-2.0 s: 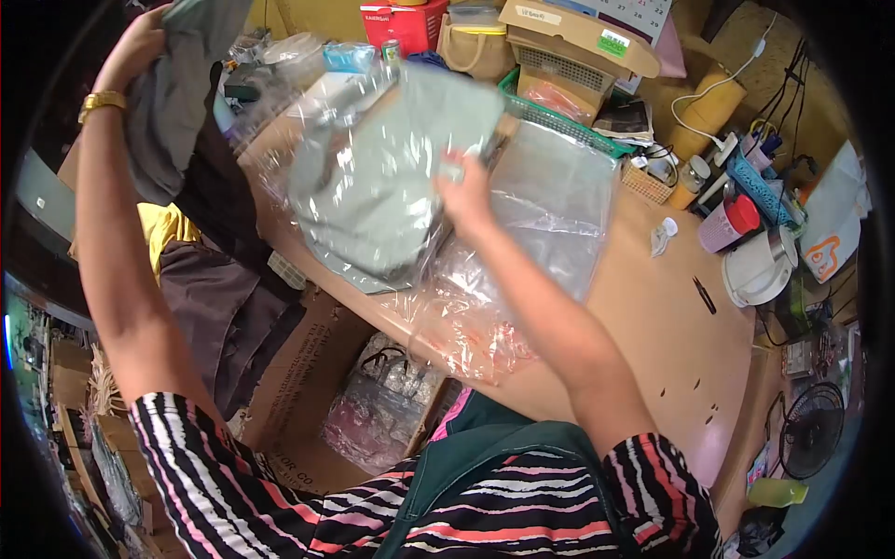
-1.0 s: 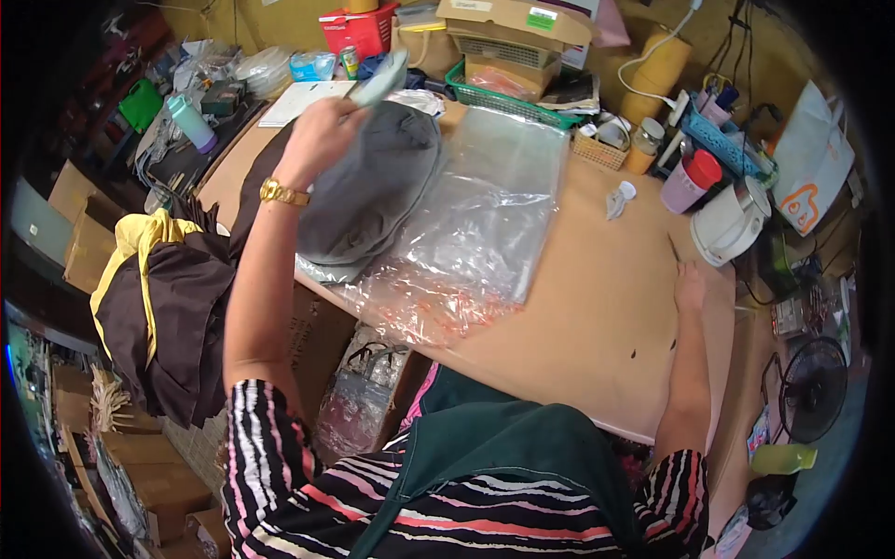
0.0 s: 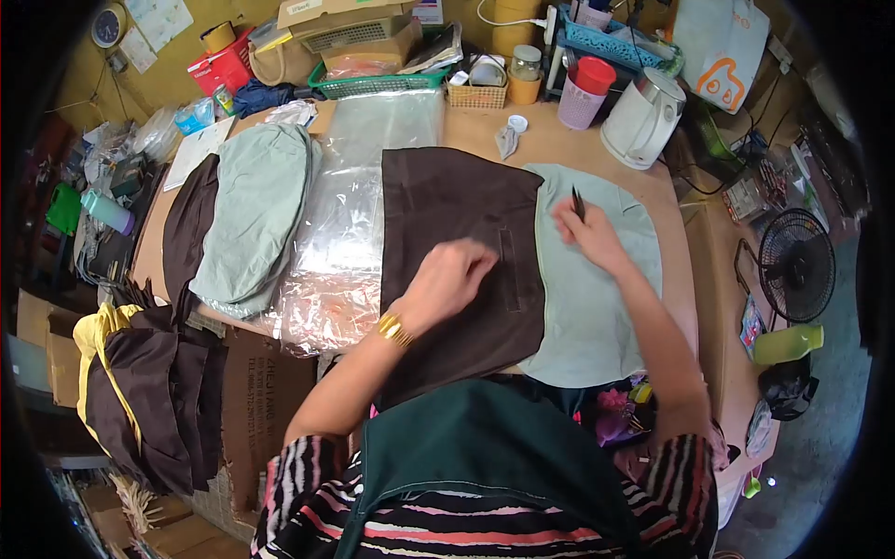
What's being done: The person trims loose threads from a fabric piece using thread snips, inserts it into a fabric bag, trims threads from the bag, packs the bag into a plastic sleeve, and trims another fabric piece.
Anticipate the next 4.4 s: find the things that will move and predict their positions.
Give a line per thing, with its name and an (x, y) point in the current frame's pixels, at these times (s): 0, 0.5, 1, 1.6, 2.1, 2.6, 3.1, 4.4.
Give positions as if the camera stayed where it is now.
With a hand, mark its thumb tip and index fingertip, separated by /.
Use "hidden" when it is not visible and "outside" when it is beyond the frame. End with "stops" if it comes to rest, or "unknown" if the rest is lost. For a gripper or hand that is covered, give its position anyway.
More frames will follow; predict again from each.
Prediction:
brown and pale green fabric piece: (520, 273) (525, 270) (524, 275) (517, 271) (513, 271) (496, 279) (488, 274) (499, 303)
black thread snips: (578, 205) (551, 235) (533, 236) (554, 234) (526, 197) (438, 158) (464, 144) (479, 218)
left hand: (492, 268)/(490, 262) (502, 236)/(487, 233) (497, 227)/(493, 215) (493, 294)/(490, 278) (324, 377)/(322, 348) outside outside (432, 200)/(442, 218)
right hand: (563, 213)/(559, 221) (537, 233)/(541, 220) (526, 248)/(536, 228) (544, 238)/(552, 232) (506, 197)/(511, 190) (425, 167)/(439, 160) (441, 160)/(446, 159) (487, 235)/(498, 212)

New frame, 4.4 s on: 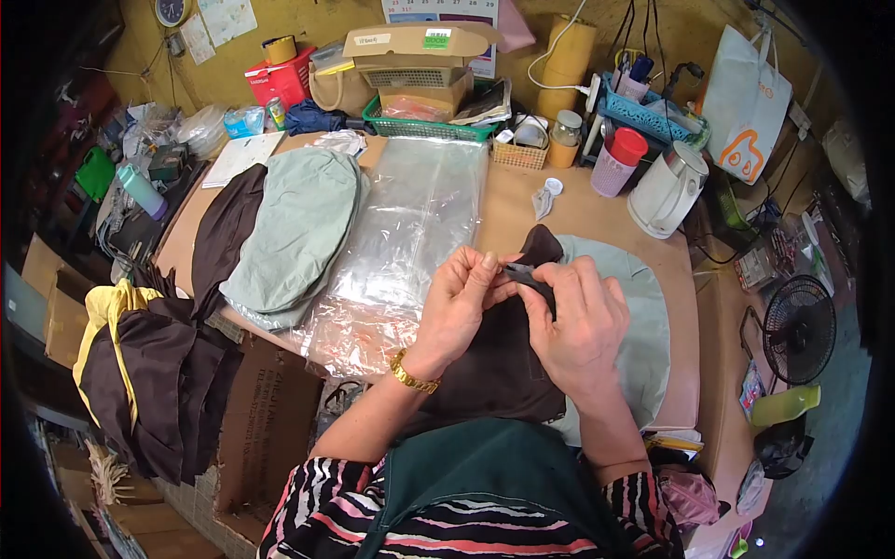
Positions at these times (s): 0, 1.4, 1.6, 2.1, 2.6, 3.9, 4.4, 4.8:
brown and pale green fabric piece: (538, 349) (536, 325) (542, 330) (546, 339) (544, 341) (544, 344) (542, 349) (540, 353)
black thread snips: (526, 275) (607, 223) (601, 235) (566, 266) (575, 256) (577, 251) (527, 251) (527, 250)
left hand: (487, 254)/(491, 271) (499, 238)/(488, 202) (523, 226)/(523, 211) (504, 235)/(497, 221) (485, 237)/(497, 249) (503, 260)/(499, 261) (483, 235)/(493, 249) (497, 244)/(505, 260)
right hand: (532, 291)/(546, 273) (584, 215)/(581, 228) (581, 225)/(579, 239) (545, 259)/(550, 272) (550, 254)/(560, 248) (550, 248)/(556, 261) (539, 262)/(552, 238) (538, 264)/(544, 246)

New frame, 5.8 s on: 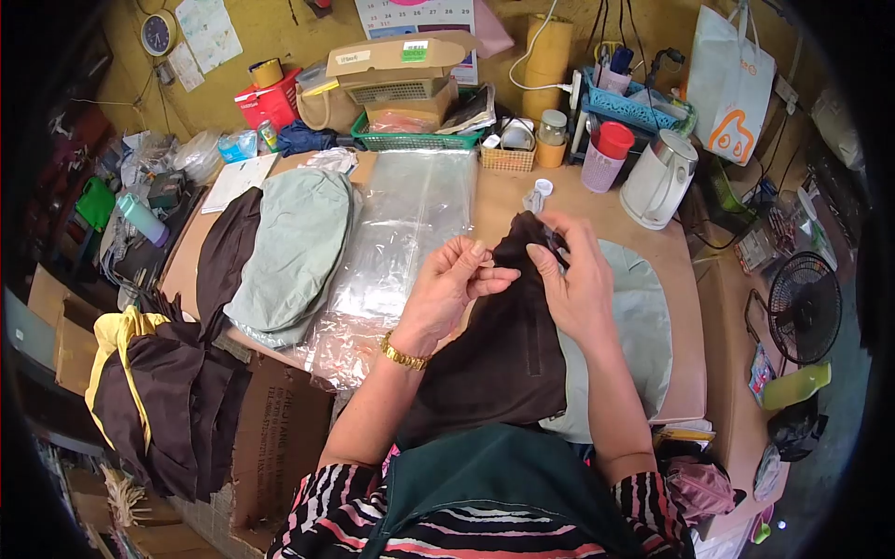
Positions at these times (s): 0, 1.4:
left hand: (479, 245)/(488, 258) (478, 266)/(478, 263)
right hand: (529, 248)/(540, 236) (529, 238)/(540, 255)

